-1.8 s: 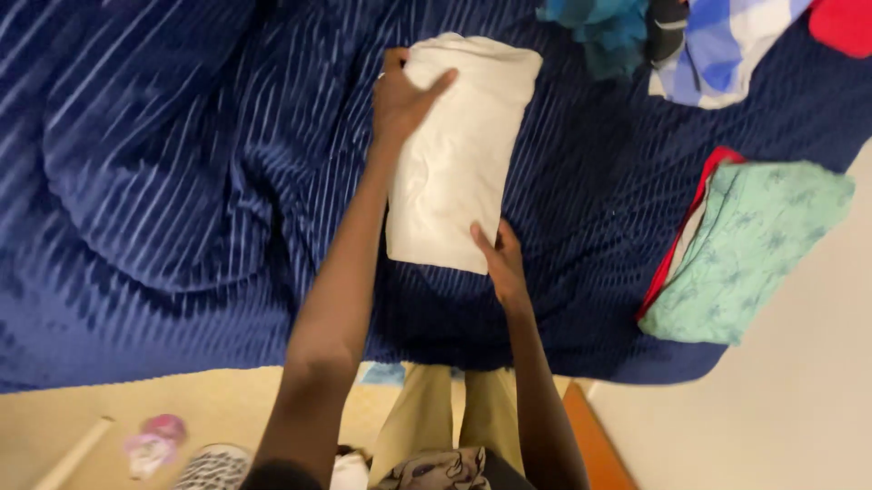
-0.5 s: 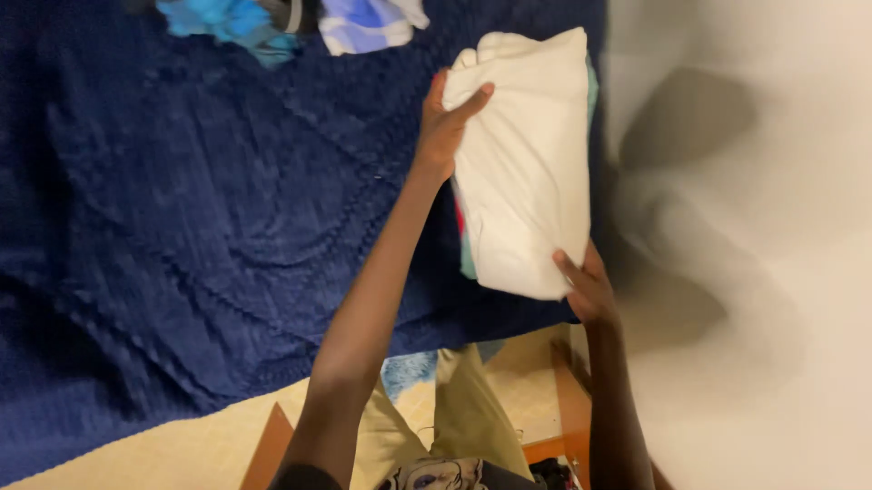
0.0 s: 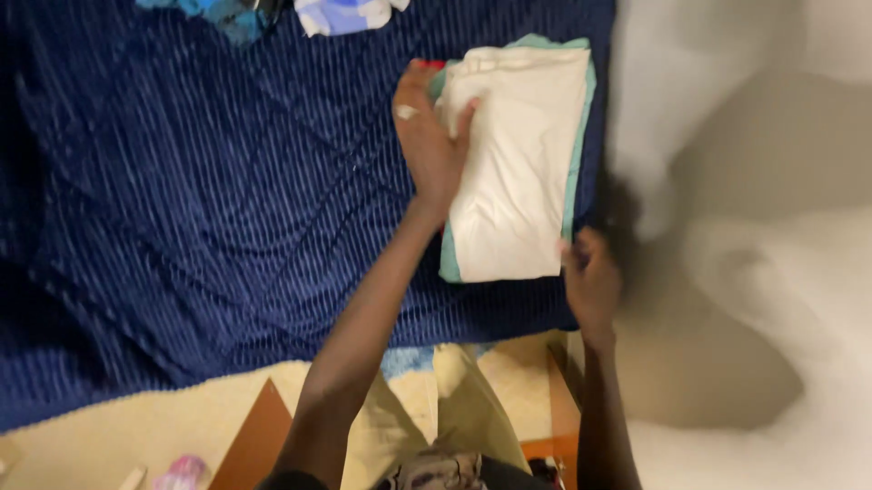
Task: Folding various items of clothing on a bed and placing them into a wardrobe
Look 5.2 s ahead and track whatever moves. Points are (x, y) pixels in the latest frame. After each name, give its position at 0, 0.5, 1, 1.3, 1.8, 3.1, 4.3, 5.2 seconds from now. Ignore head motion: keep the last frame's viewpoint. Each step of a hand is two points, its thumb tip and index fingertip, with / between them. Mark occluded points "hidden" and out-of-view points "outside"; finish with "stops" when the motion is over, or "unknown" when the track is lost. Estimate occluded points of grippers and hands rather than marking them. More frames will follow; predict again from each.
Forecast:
left hand: (481, 106)/(433, 72) (522, 225)/(508, 183) (521, 232)/(508, 187) (367, 213)/(353, 192) outside unknown
right hand: (561, 238)/(579, 222) (446, 109)/(465, 48) (456, 114)/(471, 54) (413, 130)/(448, 77) (256, 272)/(235, 212) unknown

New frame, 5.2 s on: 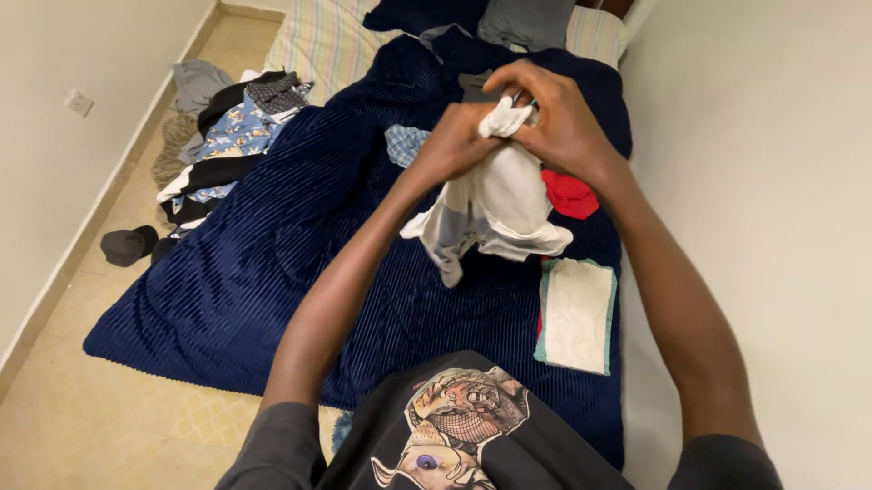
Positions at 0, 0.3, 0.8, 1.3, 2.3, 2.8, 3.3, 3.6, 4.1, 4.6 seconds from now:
white surf-print tank top: (493, 197) (488, 198) (470, 196) (493, 173) (481, 308) outside (456, 357) (446, 303) (428, 304) (432, 329)
left hand: (506, 142)/(505, 135) (501, 103)/(496, 102) (383, 99)/(414, 89) (421, 131)/(415, 103) (341, 302)/(315, 302) outside (381, 242)/(378, 243) (423, 199)/(414, 192) (355, 357)/(345, 366) (351, 386)/(345, 386)
right hand: (506, 122)/(491, 95) (495, 220)/(506, 181) (576, 194)/(585, 159) (653, 128)/(669, 125) (661, 313)/(685, 301) outside (597, 296)/(597, 284) (524, 215)/(529, 210) (515, 368)/(511, 379) (510, 414)/(514, 420)

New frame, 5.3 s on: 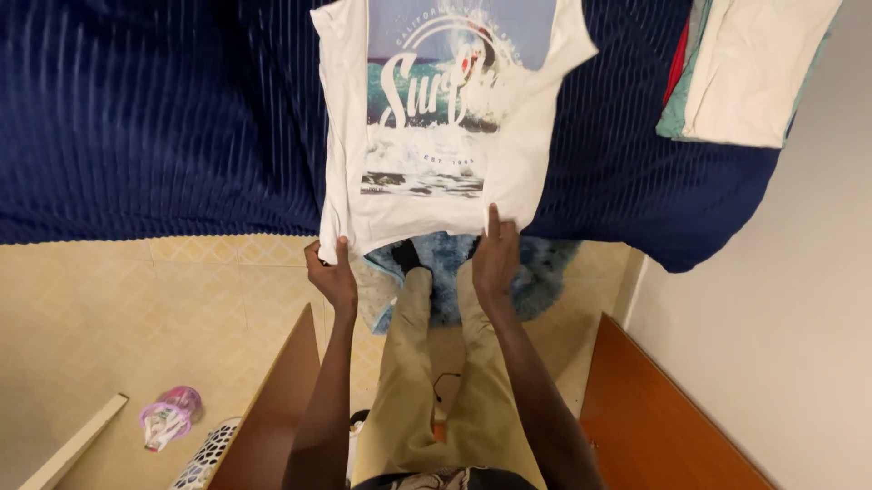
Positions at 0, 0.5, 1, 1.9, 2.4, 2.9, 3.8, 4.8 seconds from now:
white surf-print tank top: (443, 109) (448, 98) (454, 90) (464, 113) (461, 92) (468, 42) (450, 163) (457, 97)
left hand: (342, 238)/(327, 242) (362, 253)/(358, 251) (360, 257)/(348, 255) (391, 222)/(379, 229) outside outside (374, 247)/(378, 244) (372, 14)/(366, 8)
right hand: (487, 230)/(500, 207) (395, 154)/(410, 154) (314, 32)/(319, 37) (420, 28)/(430, 30) outside outside (513, 253)/(508, 253) (582, 47)/(583, 41)

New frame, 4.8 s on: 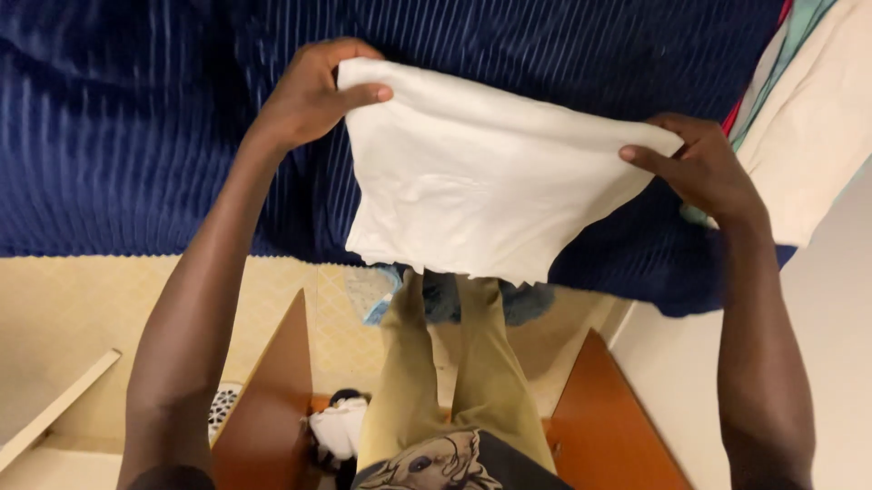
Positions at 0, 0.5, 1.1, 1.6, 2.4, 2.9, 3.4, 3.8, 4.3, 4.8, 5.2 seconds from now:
white surf-print tank top: (477, 170) (491, 104) (491, 151) (498, 149) (515, 176) (742, 124) (800, 123) (812, 114) (795, 115) (782, 137) (762, 304)
stack of folded clothes with mint and red layers: (797, 122) (797, 122) (797, 122) (797, 122) (797, 122) (797, 122) (797, 122) (797, 122) (701, 128) (686, 143) (658, 252)
right hand: (622, 149)/(625, 134) (650, 80)/(673, 56) (551, 207)/(576, 198) (579, 166)/(585, 146) (600, 203)/(611, 186) (722, 249)/(723, 239) (808, 264)/(810, 277) (800, 137)/(846, 142) (800, 218)/(756, 215) (801, 223)/(783, 222) (771, 381)/(748, 368)

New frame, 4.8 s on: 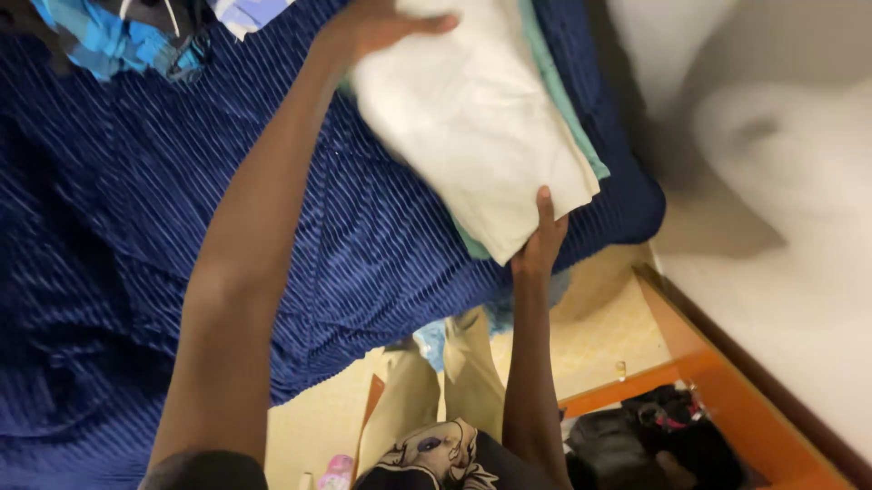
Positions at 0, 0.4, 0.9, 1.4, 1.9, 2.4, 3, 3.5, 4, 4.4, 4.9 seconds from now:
white surf-print tank top: (470, 129) (493, 328) outside outside outside outside outside outside outside outside outside
stack of folded clothes with mint and red layers: (474, 133) (495, 320) outside outside outside outside outside outside outside outside outside
right hand: (540, 183)/(552, 173) (566, 354)/(587, 329) outside outside outside outside outside outside outside outside outside

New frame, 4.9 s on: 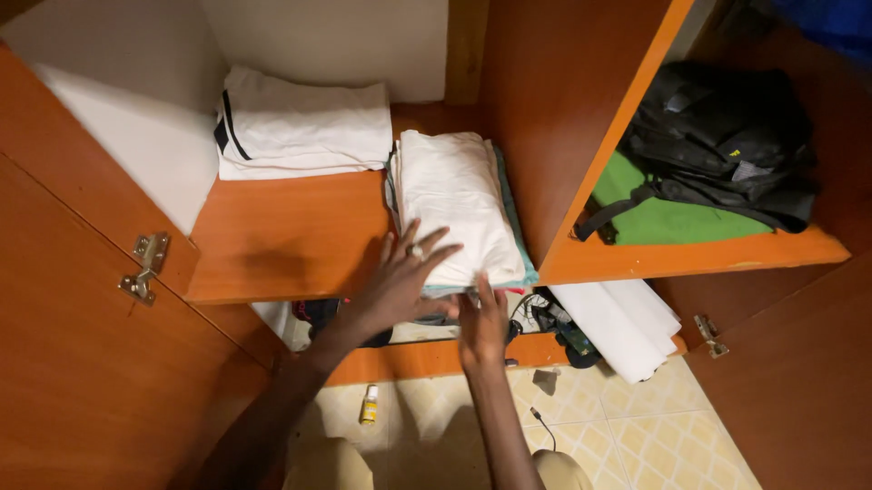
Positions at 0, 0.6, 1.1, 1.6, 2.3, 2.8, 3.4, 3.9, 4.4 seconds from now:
white surf-print tank top: (455, 208) (463, 214) (447, 171) (435, 148) (427, 149) (450, 138) (450, 138) (450, 138) hidden
stack of folded clothes with mint and red layers: (456, 215) (466, 221) (449, 177) (438, 155) (430, 155) (449, 144) (449, 144) (449, 144) hidden
left hand: (460, 315)/(460, 247) (443, 286)/(453, 256) (436, 237)/(450, 207) (425, 209)/(437, 181) (429, 220)/(428, 209) (430, 236)/(436, 218) (511, 261)/(513, 251) outside unknown
right hand: (481, 279)/(493, 281) (462, 292)/(455, 247) (464, 233)/(455, 200) (453, 201)/(442, 172) (442, 215)/(442, 193) (442, 245)/(442, 213) (528, 262)/(525, 213) unknown

